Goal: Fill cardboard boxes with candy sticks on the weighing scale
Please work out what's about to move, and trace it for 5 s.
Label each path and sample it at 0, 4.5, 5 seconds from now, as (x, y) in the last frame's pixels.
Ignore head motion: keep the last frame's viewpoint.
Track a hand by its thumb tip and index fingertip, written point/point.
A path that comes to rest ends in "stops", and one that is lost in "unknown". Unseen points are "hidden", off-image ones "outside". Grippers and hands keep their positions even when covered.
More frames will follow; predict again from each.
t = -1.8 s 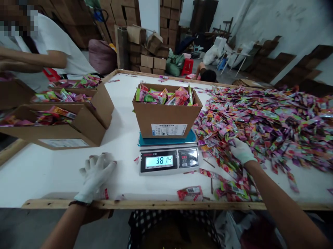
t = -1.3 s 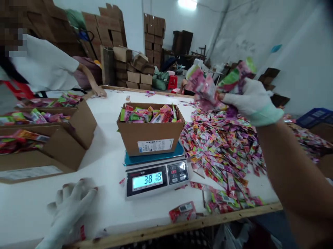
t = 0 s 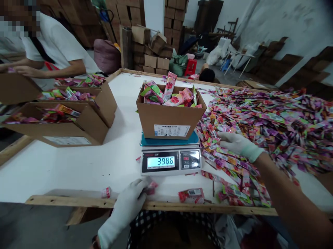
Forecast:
open cardboard box of candy: hidden outside (311, 169)
right hand: (217, 143)/(214, 139) (265, 153)/(261, 145) outside

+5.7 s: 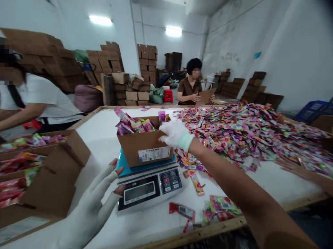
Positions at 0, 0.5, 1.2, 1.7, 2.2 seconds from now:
small bunch of pink candy sticks: hidden hidden hidden (175, 103) (168, 121)
left hand: (122, 188)/(123, 169) (90, 233)/(93, 219) (92, 233)/(95, 226) unknown
right hand: (159, 140)/(163, 136) (205, 160)/(213, 146) unknown

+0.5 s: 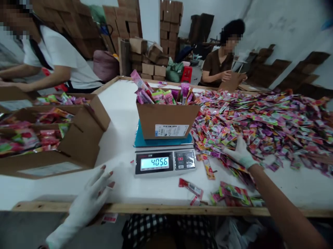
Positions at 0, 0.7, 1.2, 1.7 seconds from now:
small bunch of pink candy sticks: hidden hidden (206, 75) (191, 98)

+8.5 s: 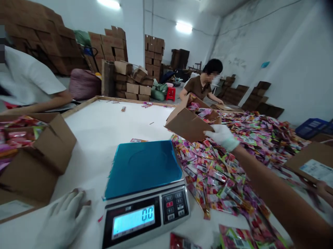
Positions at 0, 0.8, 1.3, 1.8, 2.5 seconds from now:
open cardboard box of candy: (193, 120) (161, 150) (161, 150) (161, 150) (162, 153)
left hand: (84, 204)/(84, 195) (86, 209)/(86, 201) (87, 208)/(88, 201) (85, 200)/(88, 195) (149, 169)/(144, 158)
right hand: (204, 132)/(206, 133) (211, 161)/(216, 141) (224, 173)/(222, 165) unknown

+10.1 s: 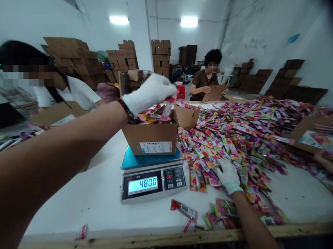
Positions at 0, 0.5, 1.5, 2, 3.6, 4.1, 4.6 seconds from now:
orange wrapped candy sticks: hidden hidden hidden hidden (172, 84) (185, 97) (197, 110)
left hand: (176, 91)/(174, 97) (174, 98)/(165, 107) (153, 133)/(154, 131) (104, 169)/(109, 160) (89, 199)/(90, 193) (89, 188)/(90, 184) (118, 118)/(117, 108)
right hand: (218, 166)/(216, 160) (219, 167)/(217, 161) (220, 169)/(219, 163) (222, 167)/(220, 161) (171, 92)/(168, 93) unknown

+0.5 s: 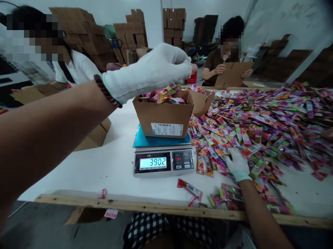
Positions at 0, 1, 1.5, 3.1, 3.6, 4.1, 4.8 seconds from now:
orange wrapped candy sticks: hidden hidden hidden (190, 56) (204, 74) (216, 91) hidden
left hand: (196, 69)/(183, 82) (165, 114)/(166, 112) (117, 145)/(121, 137) (105, 169)/(105, 165) (105, 160)/(105, 157) (130, 93)/(129, 82) (121, 99)/(121, 95)
right hand: (227, 155)/(226, 149) (228, 157)/(227, 152) (231, 155)/(229, 150) (187, 67)/(184, 69) unknown

